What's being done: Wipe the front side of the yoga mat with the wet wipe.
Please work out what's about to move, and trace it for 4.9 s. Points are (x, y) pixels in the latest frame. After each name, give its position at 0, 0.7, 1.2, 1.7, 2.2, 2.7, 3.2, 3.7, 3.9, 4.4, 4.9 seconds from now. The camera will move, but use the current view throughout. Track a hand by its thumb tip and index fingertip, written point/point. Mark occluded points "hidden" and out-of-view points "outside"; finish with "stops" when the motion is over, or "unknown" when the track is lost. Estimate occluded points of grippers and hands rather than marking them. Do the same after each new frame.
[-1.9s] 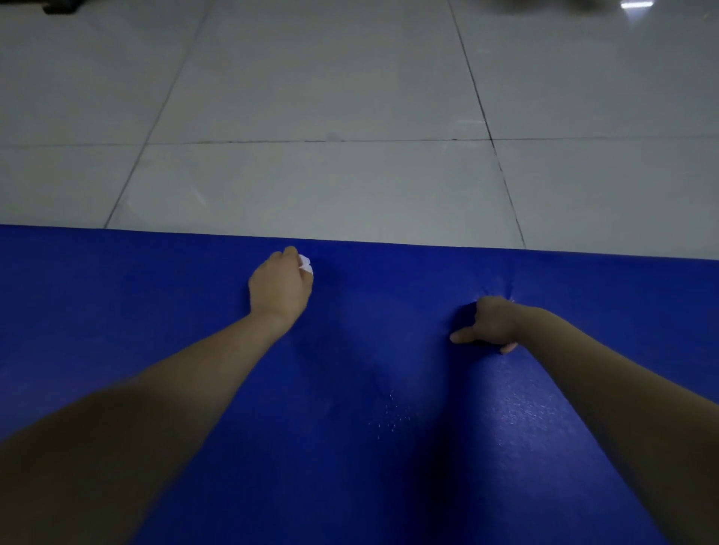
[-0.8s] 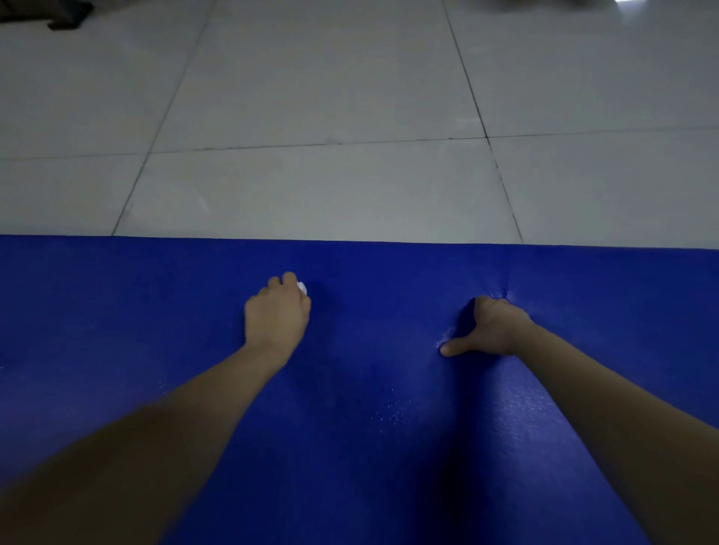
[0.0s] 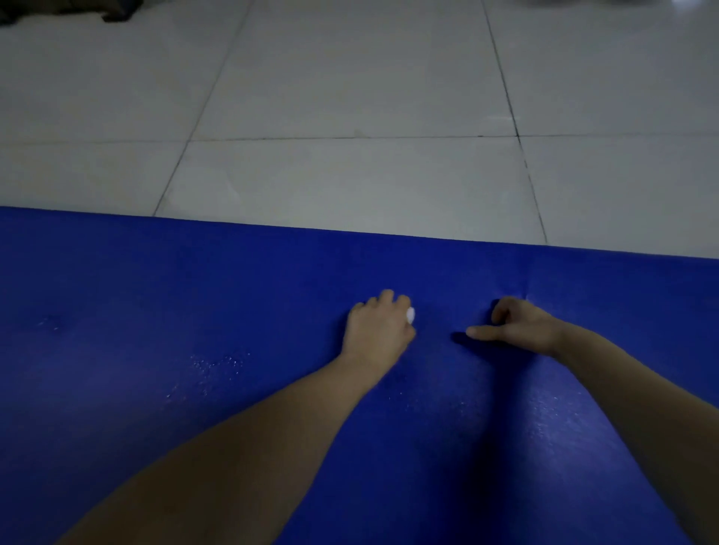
white wet wipe: (409, 316) (402, 322) (368, 335) (361, 342) (424, 385) (328, 368) (472, 418) (278, 396) (291, 413) (474, 459) (283, 433)
left hand: (403, 330)/(394, 326) (394, 331)/(392, 347) (361, 341)/(358, 342) (350, 347)/(346, 357) (405, 388)/(404, 393) (320, 371)/(315, 381) (458, 447)/(465, 443) (265, 407)/(261, 414) (276, 411)/(280, 431) (461, 475)/(458, 476) (275, 428)/(271, 425)
right hand: (465, 333)/(491, 325) (492, 456)/(518, 389) (488, 453)/(514, 392) (489, 457)/(518, 399) (487, 455)/(516, 397) (490, 457)/(519, 396) (488, 456)/(516, 397) (486, 463)/(519, 401) (492, 463)/(521, 395) outside/(495, 477) outside/(501, 465)

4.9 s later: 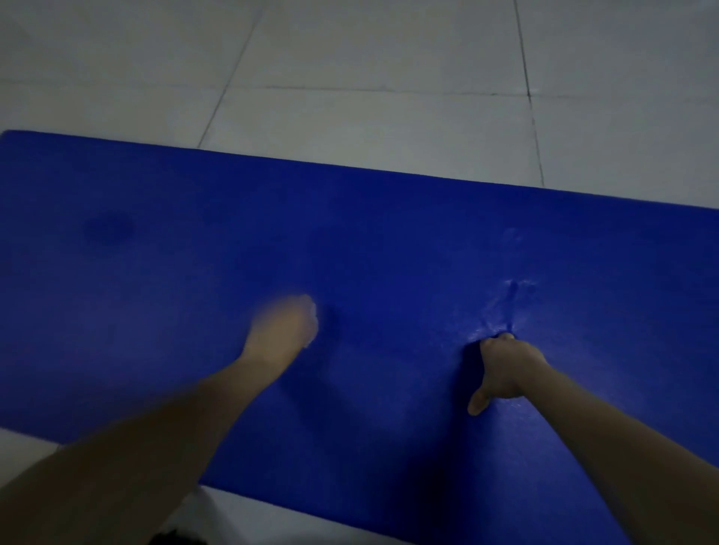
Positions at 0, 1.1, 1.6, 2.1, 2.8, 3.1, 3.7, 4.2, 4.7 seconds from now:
white wet wipe: (310, 319) (343, 351) (390, 371) (403, 391) (383, 380) (370, 388) (342, 406) (362, 409) (368, 427)
left hand: (304, 314)/(301, 312) (339, 354)/(336, 343) (384, 364)/(378, 367) (401, 402)/(396, 388) (375, 376)/(370, 381) (444, 424)/(435, 419) (331, 403)/(334, 408) (351, 405)/(351, 401) (360, 425)/(358, 431)
right hand: (465, 412)/(485, 354) (465, 410)/(485, 357) (466, 409)/(487, 358) (466, 408)/(486, 358) (464, 409)/(488, 358) (464, 408)/(489, 357) (444, 484)/(481, 406) (440, 481)/(476, 418) (439, 478)/(473, 411)

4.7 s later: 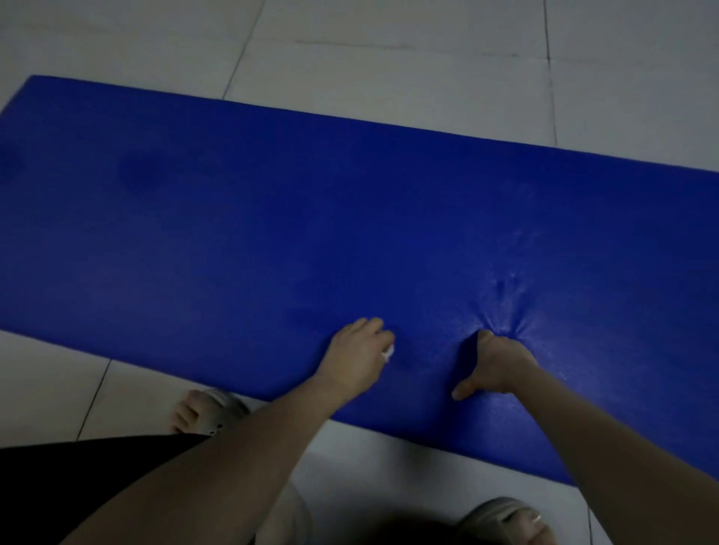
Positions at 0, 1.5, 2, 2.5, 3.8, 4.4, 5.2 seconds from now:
white wet wipe: (388, 352) (314, 330) (445, 388) (343, 372) (375, 407) (292, 380) (350, 326)
blue yoga mat: (433, 270) (433, 270) (433, 270) (433, 270) (433, 270) (425, 267) (383, 208)
left hand: (381, 349)/(379, 355) (304, 333)/(304, 340) (442, 389)/(446, 403) (335, 371)/(338, 371) (367, 416)/(372, 414) (297, 389)/(292, 380) (352, 315)/(354, 318)
right hand: (449, 395)/(480, 346) (451, 400)/(480, 350) (455, 398)/(484, 353) (450, 398)/(483, 355) (450, 398)/(483, 356) (447, 385)/(465, 346) (448, 362)/(446, 310)

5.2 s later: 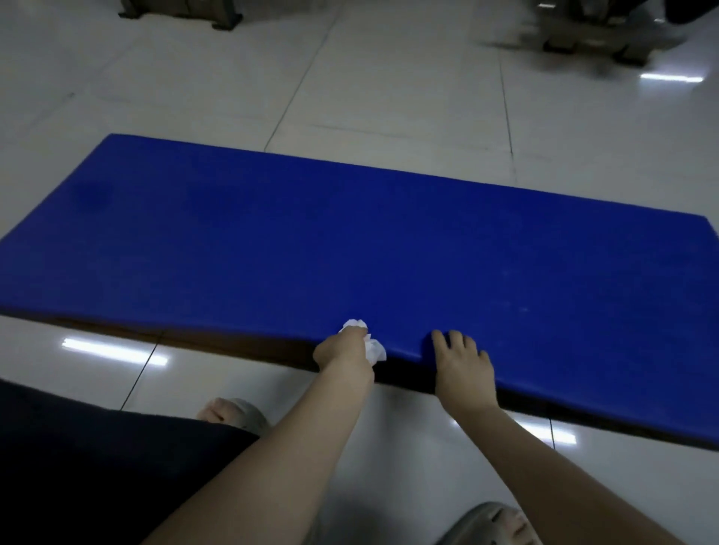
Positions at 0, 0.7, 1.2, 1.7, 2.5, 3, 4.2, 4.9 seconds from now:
white wet wipe: (364, 340) (446, 421) (444, 391) (410, 388) (455, 417) (472, 432) (497, 442) (424, 411)
blue yoga mat: (388, 254) (422, 298) (422, 298) (422, 298) (422, 298) (424, 301) (449, 308) (449, 308)
left hand: (366, 331)/(367, 335) (443, 411)/(445, 413) (436, 372)/(439, 380) (418, 384)/(409, 390) (371, 394)/(360, 384) (350, 404)/(353, 416) (357, 384)/(342, 342) (359, 383)/(344, 336)
right hand: (442, 374)/(440, 331) (515, 406)/(515, 400) (444, 369)/(438, 390) (417, 381)/(409, 388) (457, 396)/(464, 421) (468, 434)/(473, 437) (502, 438)/(495, 451) (424, 411)/(427, 420)

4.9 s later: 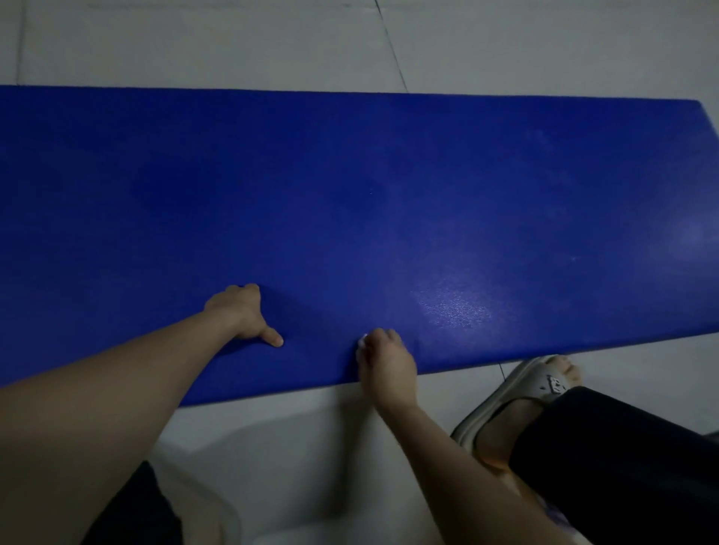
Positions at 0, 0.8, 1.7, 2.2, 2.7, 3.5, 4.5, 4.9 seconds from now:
white wet wipe: (364, 342) (323, 338) (329, 306) (429, 287) (324, 284) (419, 250) (413, 233) (301, 243)
left hand: (286, 342)/(251, 295) (288, 341)/(253, 299) (287, 342)/(254, 300) (288, 343)/(254, 299) (287, 341)/(253, 292) (250, 292)/(238, 210) stops
right hand: (364, 342)/(369, 349) (328, 332)/(331, 336) (332, 304)/(331, 307) (439, 285)/(437, 289) (330, 285)/(329, 288) (420, 252)/(422, 256) (417, 233)/(415, 236) (312, 251)/(306, 251)

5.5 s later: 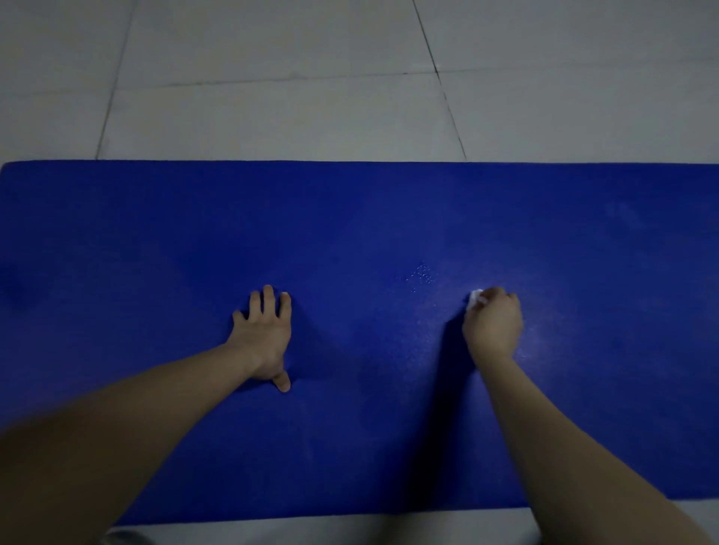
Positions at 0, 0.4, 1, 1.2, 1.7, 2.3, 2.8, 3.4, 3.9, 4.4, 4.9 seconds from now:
white wet wipe: (475, 300) (348, 304) (489, 279) (416, 271) (387, 278) (421, 247) (379, 259) (442, 271) (466, 251) (350, 240) (478, 234)
left hand: (290, 388)/(283, 289) (291, 390)/(285, 290) (292, 347)/(286, 250) (292, 347)/(286, 251) (293, 348)/(286, 250) (292, 348)/(286, 251) (293, 348)/(287, 252) (293, 346)/(284, 249) (294, 346)/(287, 249) (294, 347)/(286, 250) (308, 316)/(285, 238)
right hand: (479, 299)/(482, 304) (360, 311)/(354, 310) (493, 274)/(496, 288) (421, 273)/(422, 274) (397, 282)/(395, 283) (426, 269)/(418, 258) (402, 270)/(387, 264) (417, 291)/(449, 265) (471, 252)/(472, 260) (352, 236)/(363, 246) (479, 228)/(486, 243)

